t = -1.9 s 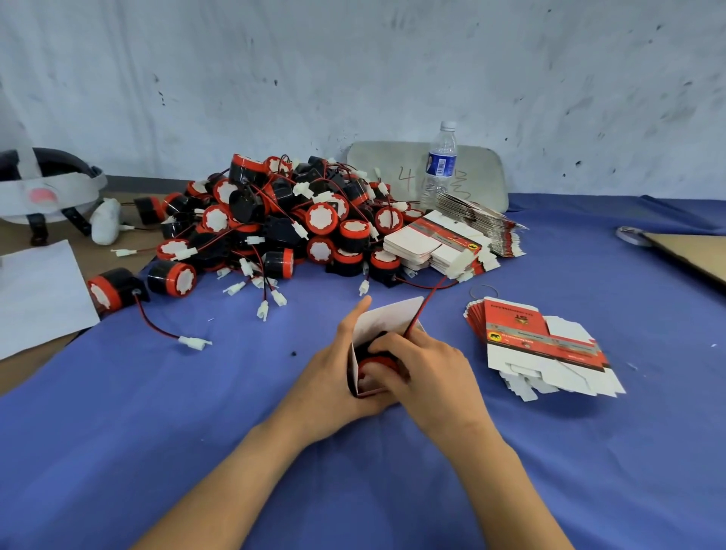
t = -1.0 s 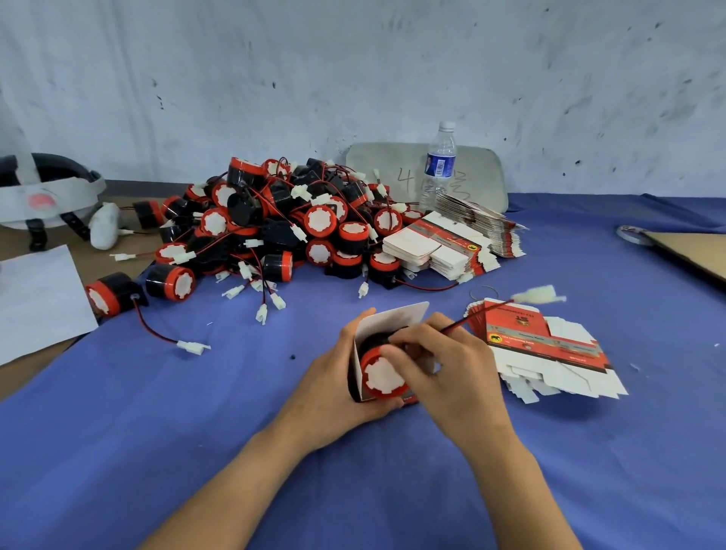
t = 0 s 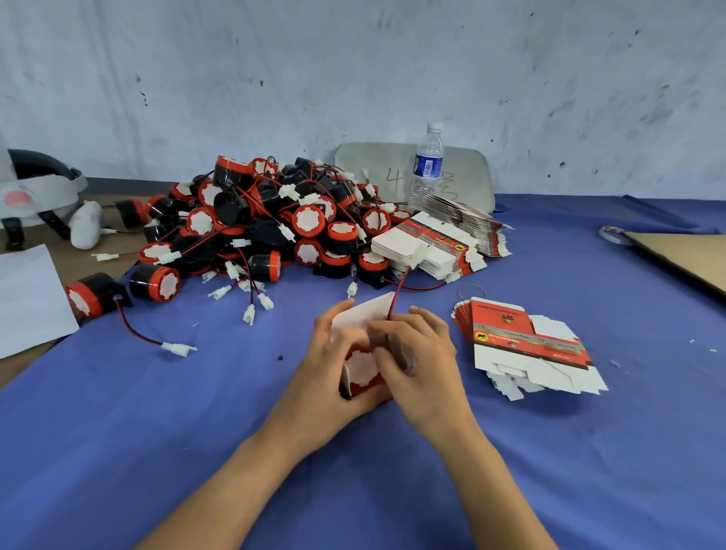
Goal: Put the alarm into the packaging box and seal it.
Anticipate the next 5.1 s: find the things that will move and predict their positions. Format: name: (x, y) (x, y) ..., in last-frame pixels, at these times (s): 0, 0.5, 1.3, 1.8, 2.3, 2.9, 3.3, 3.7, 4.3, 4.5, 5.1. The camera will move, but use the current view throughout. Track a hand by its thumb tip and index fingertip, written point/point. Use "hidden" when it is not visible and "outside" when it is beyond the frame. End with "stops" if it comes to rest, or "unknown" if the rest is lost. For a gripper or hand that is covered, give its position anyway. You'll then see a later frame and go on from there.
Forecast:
red and black wired alarm: (363, 367) (359, 362) (356, 347) (357, 346) (359, 345) (358, 341) (385, 348) (378, 351) (377, 345) (378, 343) hidden
red and white packaging box: (365, 347) (364, 342) (365, 345) (363, 340) (363, 336) (367, 335) (397, 341) (385, 348) (384, 349) (384, 350) (386, 359)
left hand: (399, 389)/(386, 339) (384, 373)/(377, 358) (379, 368)/(382, 326) (378, 379)/(379, 335) (376, 381)/(369, 321) (384, 385)/(382, 333) (380, 368)/(386, 296) (376, 368)/(376, 338) (373, 367)/(376, 341) (373, 366)/(376, 340) (363, 372)/(394, 346)
right hand: (376, 346)/(367, 326) (388, 359)/(366, 355) (415, 313)/(435, 286) (380, 341)/(382, 326) (377, 337)/(391, 332) (389, 330)/(404, 269) (395, 331)/(435, 286) (403, 338)/(412, 335) (375, 349)/(385, 338) (385, 344)/(382, 333) (392, 347)/(385, 333)

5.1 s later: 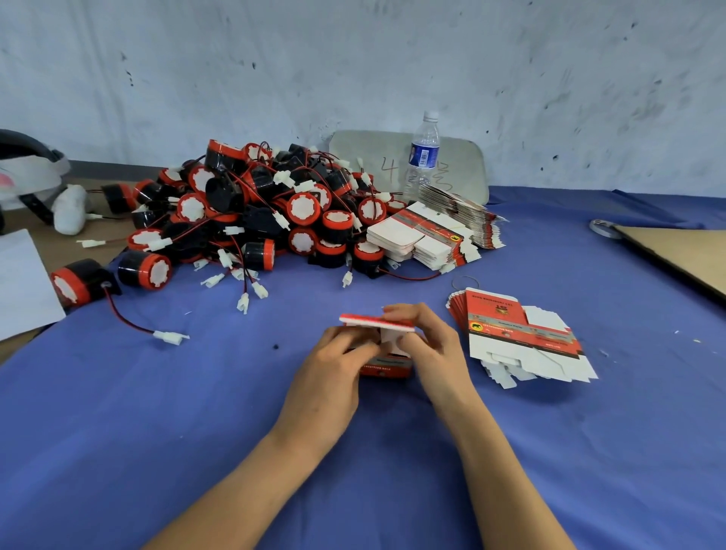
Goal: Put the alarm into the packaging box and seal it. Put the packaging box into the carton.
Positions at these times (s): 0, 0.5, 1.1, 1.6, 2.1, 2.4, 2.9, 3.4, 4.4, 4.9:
red and white packaging box: (382, 348) (384, 349) (374, 348) (365, 344) (367, 344) (365, 343) (374, 344) (371, 344) (398, 350) outside
left hand: (359, 361)/(390, 335) (359, 358)/(382, 351) (352, 344)/(359, 327) (350, 334)/(358, 325) (350, 334)/(359, 326) (347, 335)/(357, 322) (351, 339)/(363, 324) (347, 347)/(364, 327) (408, 378)/(383, 311) outside
right hand: (389, 336)/(382, 322) (378, 322)/(377, 307) (371, 345)/(371, 337) (380, 342)/(371, 329) (387, 350)/(369, 334) (375, 354)/(369, 336) (380, 353)/(379, 338) (378, 348)/(371, 339) (446, 366)/(453, 322) unknown

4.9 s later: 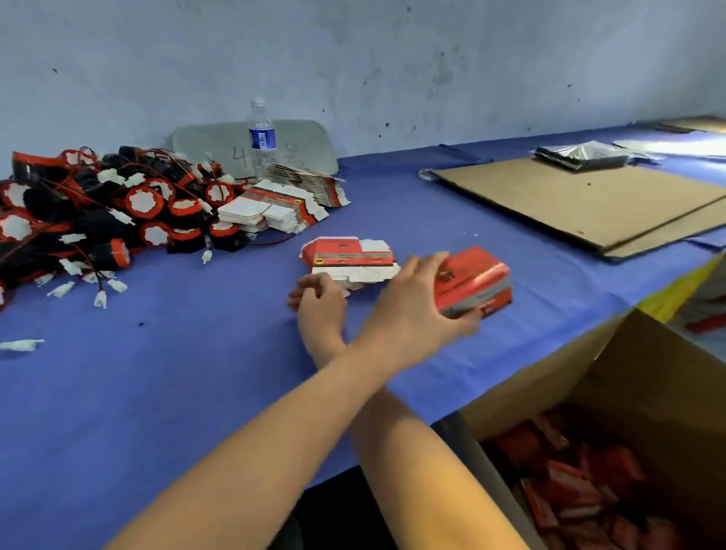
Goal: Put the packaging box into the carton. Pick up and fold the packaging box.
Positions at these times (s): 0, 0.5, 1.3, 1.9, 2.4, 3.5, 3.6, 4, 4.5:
red and white packaging box: (353, 259) (353, 259) (311, 215) (217, 283) (209, 285) (196, 273) (190, 276) (217, 261) (222, 269)
left hand: (475, 310)/(447, 250) (270, 254)/(257, 216) (237, 288)/(237, 273) (189, 281)/(194, 257) (195, 281)/(196, 258) (167, 260)/(153, 246) (159, 262)/(147, 240) (155, 250)/(215, 256) (191, 273)/(206, 269)

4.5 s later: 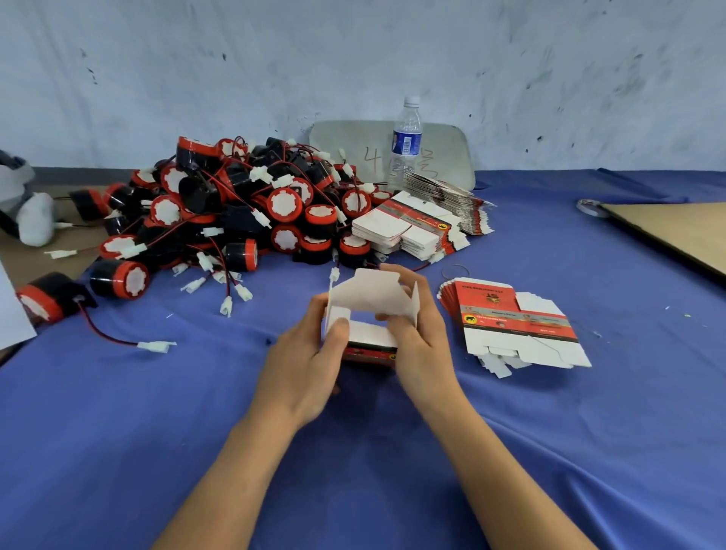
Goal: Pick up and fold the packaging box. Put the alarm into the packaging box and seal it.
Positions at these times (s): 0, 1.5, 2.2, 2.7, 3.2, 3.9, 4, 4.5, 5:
red and white packaging box: (370, 318) (365, 333) (373, 316) (370, 313) (414, 289) (395, 307) stops
red and black wired alarm: (51, 298) (51, 298) (51, 298) (51, 298) (51, 298) (253, 319) (287, 339) (364, 357) (341, 354)
left hand: (337, 319)/(350, 312) (403, 367)/(331, 279) (387, 363)/(333, 262) (382, 358)/(333, 257) (226, 324)/(191, 304) (331, 297)/(322, 281) (373, 321)/(370, 295) (391, 361)/(368, 303) (315, 311)/(315, 311)
right hand: (394, 318)/(376, 270) (359, 320)/(365, 275) (368, 313)/(368, 261) (385, 301)/(369, 264) (378, 332)/(385, 278) (338, 334)/(350, 294) (350, 343)/(341, 323) (452, 271)/(414, 294) (336, 351)/(341, 316)

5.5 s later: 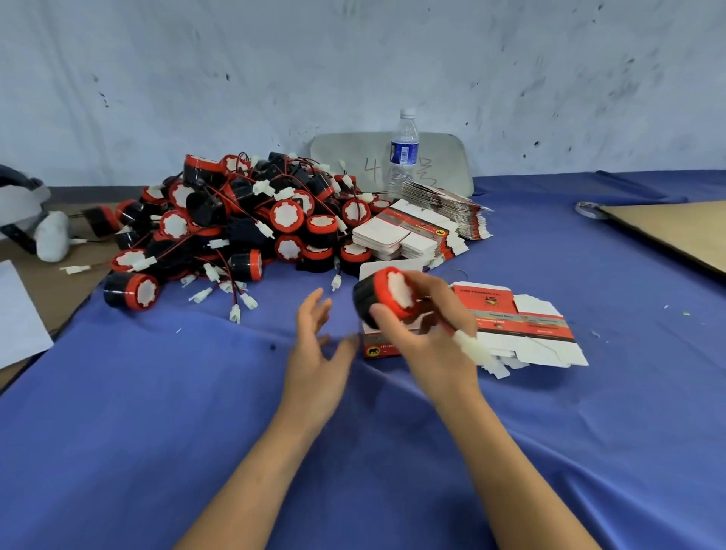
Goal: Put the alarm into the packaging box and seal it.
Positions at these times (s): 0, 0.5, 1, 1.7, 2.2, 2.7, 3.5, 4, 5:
red and white packaging box: (388, 330) (402, 309) (376, 314) (373, 316) (376, 316) (378, 319) (379, 315) (375, 316) (389, 345)
red and black wired alarm: (385, 297) (397, 315) (362, 330) (359, 329) (360, 328) (362, 329) (361, 326) (367, 322) hidden
left hand: (354, 331)/(332, 288) (388, 363)/(352, 293) (373, 356)/(373, 318) (365, 356)/(369, 317) (367, 357)/(374, 318) (371, 360)/(374, 318) (365, 355)/(370, 313) (366, 356)/(379, 315) (390, 355)/(402, 336)
right hand: (373, 306)/(400, 273) (394, 318)/(402, 311) (381, 324)/(372, 327) (387, 322)/(389, 319) (400, 314)/(393, 315) (404, 314)/(396, 308) (405, 350)/(401, 344) (403, 313)/(410, 291) (394, 316)/(384, 310)

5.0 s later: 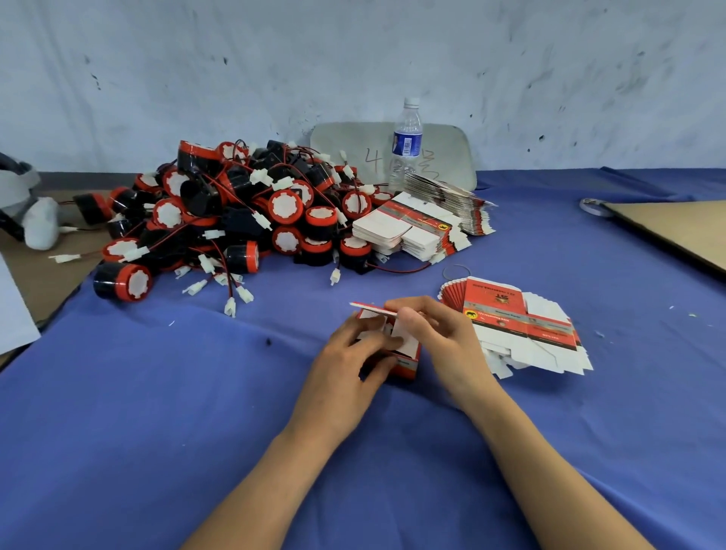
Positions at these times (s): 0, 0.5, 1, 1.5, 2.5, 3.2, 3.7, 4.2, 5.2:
red and white packaging box: (389, 342) (384, 340) (384, 340) (376, 338) (375, 335) (386, 348) (380, 348) (382, 341) (386, 315)
left hand: (390, 353)/(402, 334) (363, 343)/(343, 338) (355, 329)/(363, 313) (357, 322)/(361, 308) (366, 335)/(363, 328) (360, 328)/(355, 321) (376, 328)/(366, 332) (364, 324)/(369, 332) (375, 334)/(368, 294)
right hand: (395, 314)/(385, 306) (383, 339)/(385, 327) (384, 341)/(381, 328) (378, 337)/(364, 311) (375, 340)/(369, 333) (373, 333)/(362, 302) (382, 335)/(371, 324) (379, 342)/(362, 304) (400, 329)/(388, 289)

